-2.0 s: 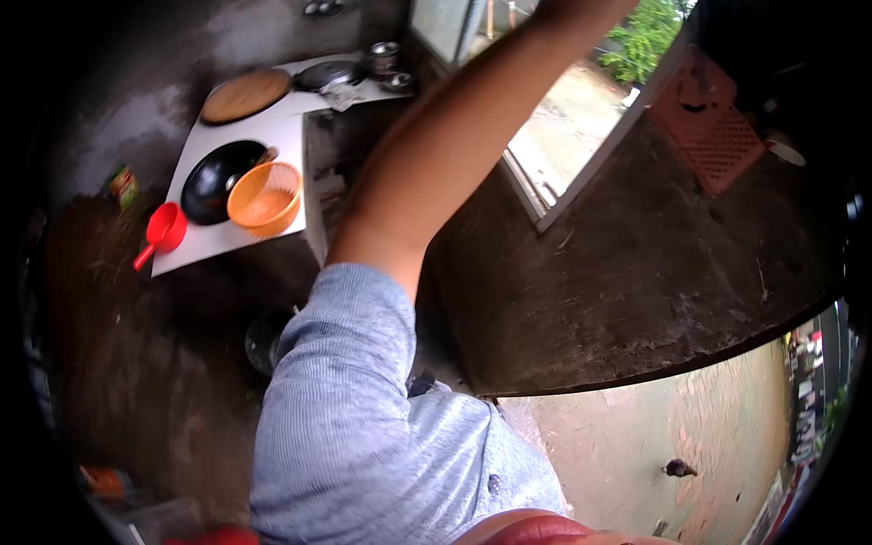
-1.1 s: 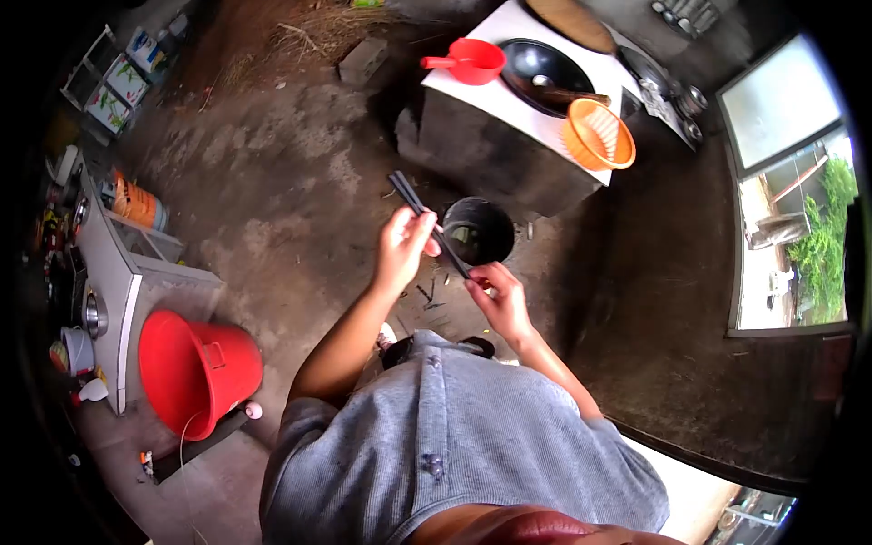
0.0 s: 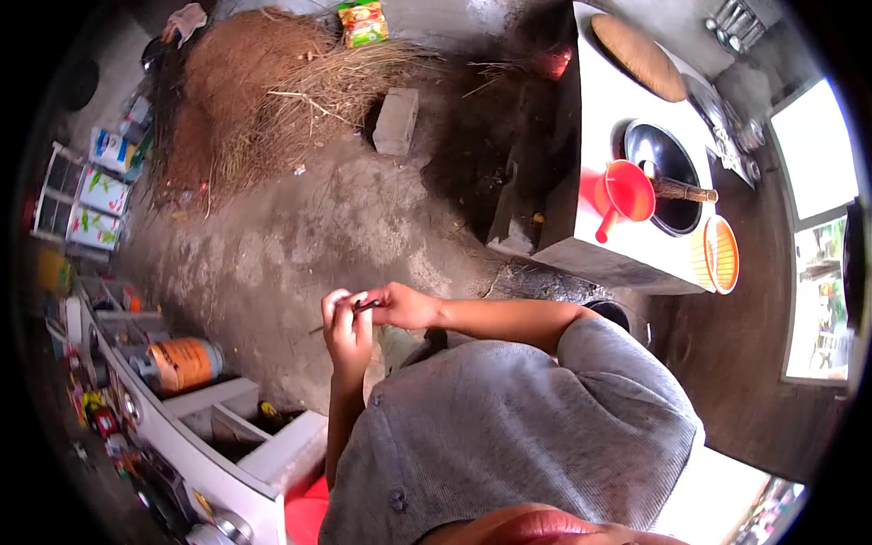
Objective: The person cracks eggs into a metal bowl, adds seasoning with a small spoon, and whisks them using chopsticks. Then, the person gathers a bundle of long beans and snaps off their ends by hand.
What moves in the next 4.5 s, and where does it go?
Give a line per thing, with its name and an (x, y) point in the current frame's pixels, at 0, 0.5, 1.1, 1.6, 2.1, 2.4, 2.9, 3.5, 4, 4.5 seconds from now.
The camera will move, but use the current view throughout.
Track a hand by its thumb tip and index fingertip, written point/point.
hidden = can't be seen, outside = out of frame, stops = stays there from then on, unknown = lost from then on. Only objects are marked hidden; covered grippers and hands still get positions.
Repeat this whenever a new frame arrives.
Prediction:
pair of black chopsticks: (349, 316) (303, 131) (294, 131) (339, 88) (401, 63) (388, 67) (389, 68) (386, 72) (335, 105) (234, 147)
bundle of dry straw: (515, 71) (515, 71) (515, 71) (515, 71) (515, 71) (534, 64) (540, 51) (528, 22) (482, 17) hidden
left hand: (367, 307)/(362, 295) (322, 124)/(319, 125) (298, 131)/(290, 137) (346, 87)/(338, 92) (407, 63)/(402, 67) (395, 68)/(389, 72) (395, 69)/(391, 73) (393, 73)/(389, 76) (341, 102)/(338, 108) (238, 134)/(220, 142)
right hand: (365, 318)/(355, 315) (402, 143)/(404, 163) (420, 55)/(427, 42) (497, 54)/(498, 42) (507, 64)/(502, 58) (509, 70)/(508, 71) (529, 64)/(529, 66) (517, 49)/(515, 43) (421, 66)/(426, 73) (243, 124)/(225, 133)

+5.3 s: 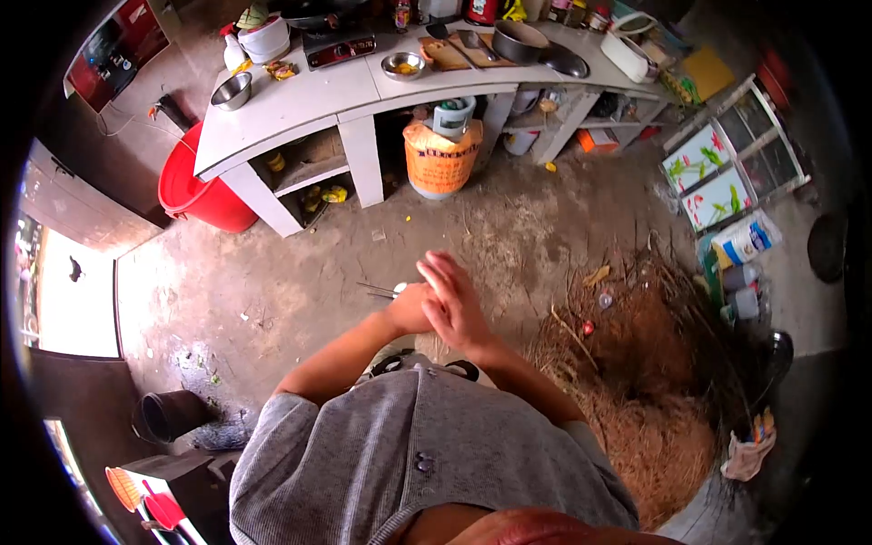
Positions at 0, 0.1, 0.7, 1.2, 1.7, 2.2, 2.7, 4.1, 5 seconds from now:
pair of black chopsticks: (395, 294) (391, 251) (412, 88) (371, 73) (379, 69) stops
left hand: (450, 314)/(455, 300) (449, 264)/(455, 251) (467, 86)/(466, 80) (399, 58)/(389, 63) (383, 68)/(383, 71) (385, 60)/(383, 64) stops
right hand: (425, 301)/(425, 265) (419, 246)/(420, 211) (433, 68)/(430, 57) (427, 18)/(426, 15) outside outside outside outside outside

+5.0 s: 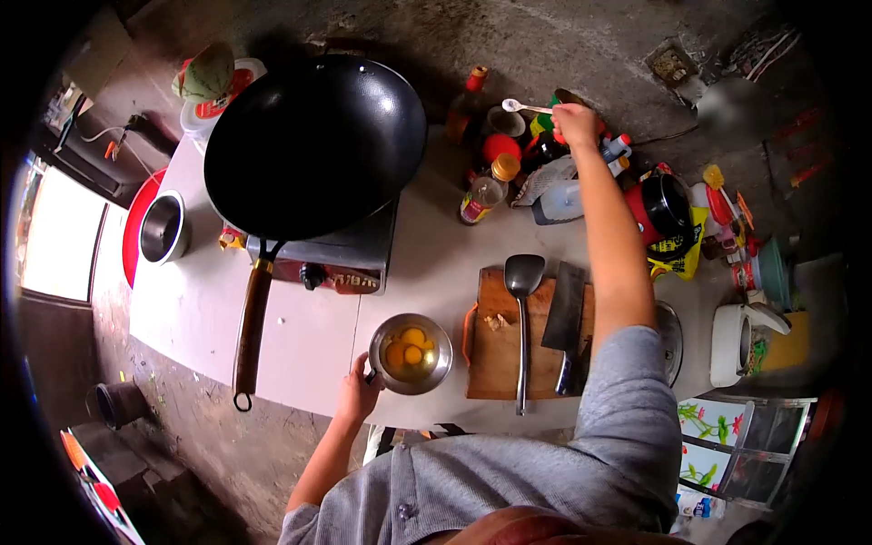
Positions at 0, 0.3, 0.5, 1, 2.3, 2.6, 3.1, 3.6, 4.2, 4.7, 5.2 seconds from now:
pair of black chopsticks: (369, 377) (369, 389) (364, 432) (439, 523) (414, 480) (409, 480) (406, 481) (410, 482) (395, 427) (383, 404) (465, 409)
small white spoon: (534, 109) (512, 196) (479, 311) (485, 391) (458, 379) (461, 379) (452, 380) (459, 372) (555, 159) (517, 130) hidden
left hand: (379, 376)/(367, 356) (374, 387)/(362, 372) (365, 415)/(364, 419) outside/(425, 543) (416, 508)/(412, 480) (422, 503)/(413, 478) (415, 504)/(409, 479) (409, 508)/(408, 482) (389, 457)/(389, 446) (382, 422)/(384, 423) (485, 416)/(481, 401)
right hand: (553, 109)/(551, 109) (557, 197)/(551, 193) (530, 307)/(523, 299) (516, 387)/(512, 379) (486, 380)/(483, 372) (489, 379)/(486, 372) (481, 380)/(479, 372) (488, 372)/(485, 364) (580, 167)/(576, 168) (557, 127)/(556, 125) (435, 405)/(438, 394)

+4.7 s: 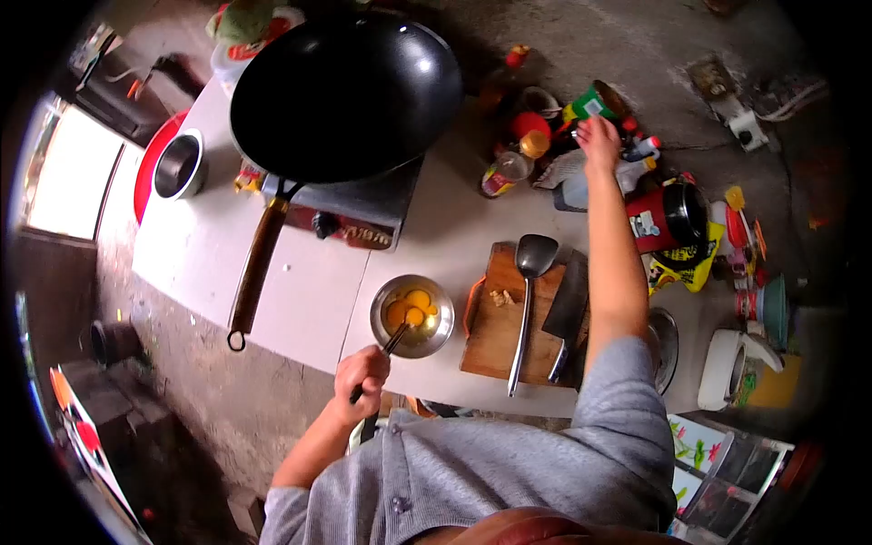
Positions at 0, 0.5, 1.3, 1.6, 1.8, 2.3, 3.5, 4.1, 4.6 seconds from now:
pair of black chopsticks: (380, 360) (461, 377) (479, 370) (484, 398) (491, 414) (528, 449) (464, 386) (447, 378) (450, 385)
metal bowl with eggs: (411, 316) (411, 316) (414, 330) (408, 373) (425, 392) (459, 441) (399, 350) stops
left hand: (377, 377)/(377, 380) (480, 387)/(479, 371) (387, 337)/(389, 325) (373, 371)/(378, 364) (389, 389)/(395, 377) (426, 442)/(429, 434) (378, 362)/(379, 351) (281, 532)/(294, 520) (232, 466)/(218, 452)
right hand: (591, 115)/(590, 113) (430, 370)/(435, 359) (480, 356)/(470, 353) (496, 391)/(481, 386) (514, 410)/(500, 403) (542, 445)/(530, 440) (471, 379)/(460, 374) (453, 371)/(446, 365) (453, 377)/(445, 370)

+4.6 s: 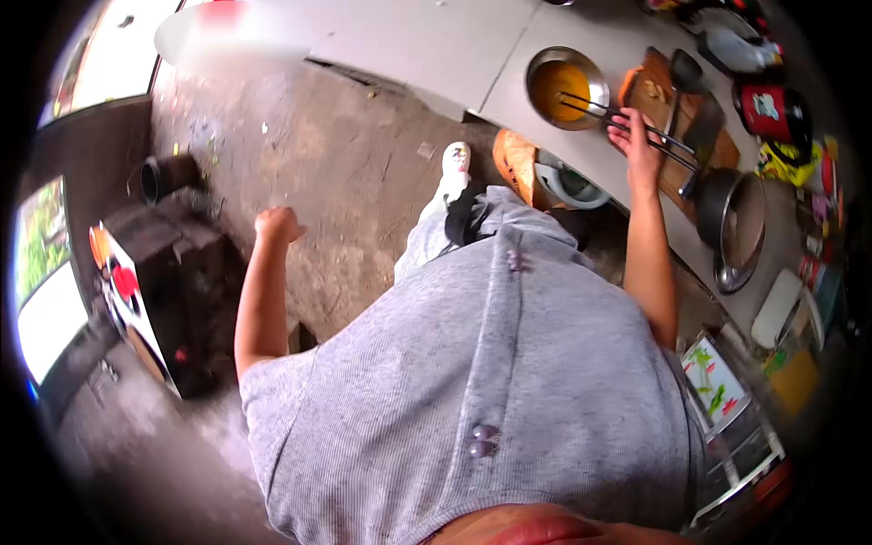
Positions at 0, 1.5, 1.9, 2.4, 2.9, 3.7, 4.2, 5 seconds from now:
pair of black chopsticks: (628, 125) (672, 204) (692, 229) (689, 241) (694, 242) (688, 241) (695, 243) (688, 236)
metal bowl with eggs: (567, 89) (610, 151) (626, 169) (636, 181) stops
left hand: (303, 231)/(288, 217) (572, 143)/(575, 144) (589, 159)/(590, 160) (602, 170)/(603, 170) stops
right hand: (637, 112)/(624, 110) (682, 192)/(662, 187) (709, 222)/(689, 212) (708, 232)/(691, 223) (710, 235)/(693, 225) (698, 229)/(681, 224) (703, 233)/(686, 224) (698, 227)/(678, 217)

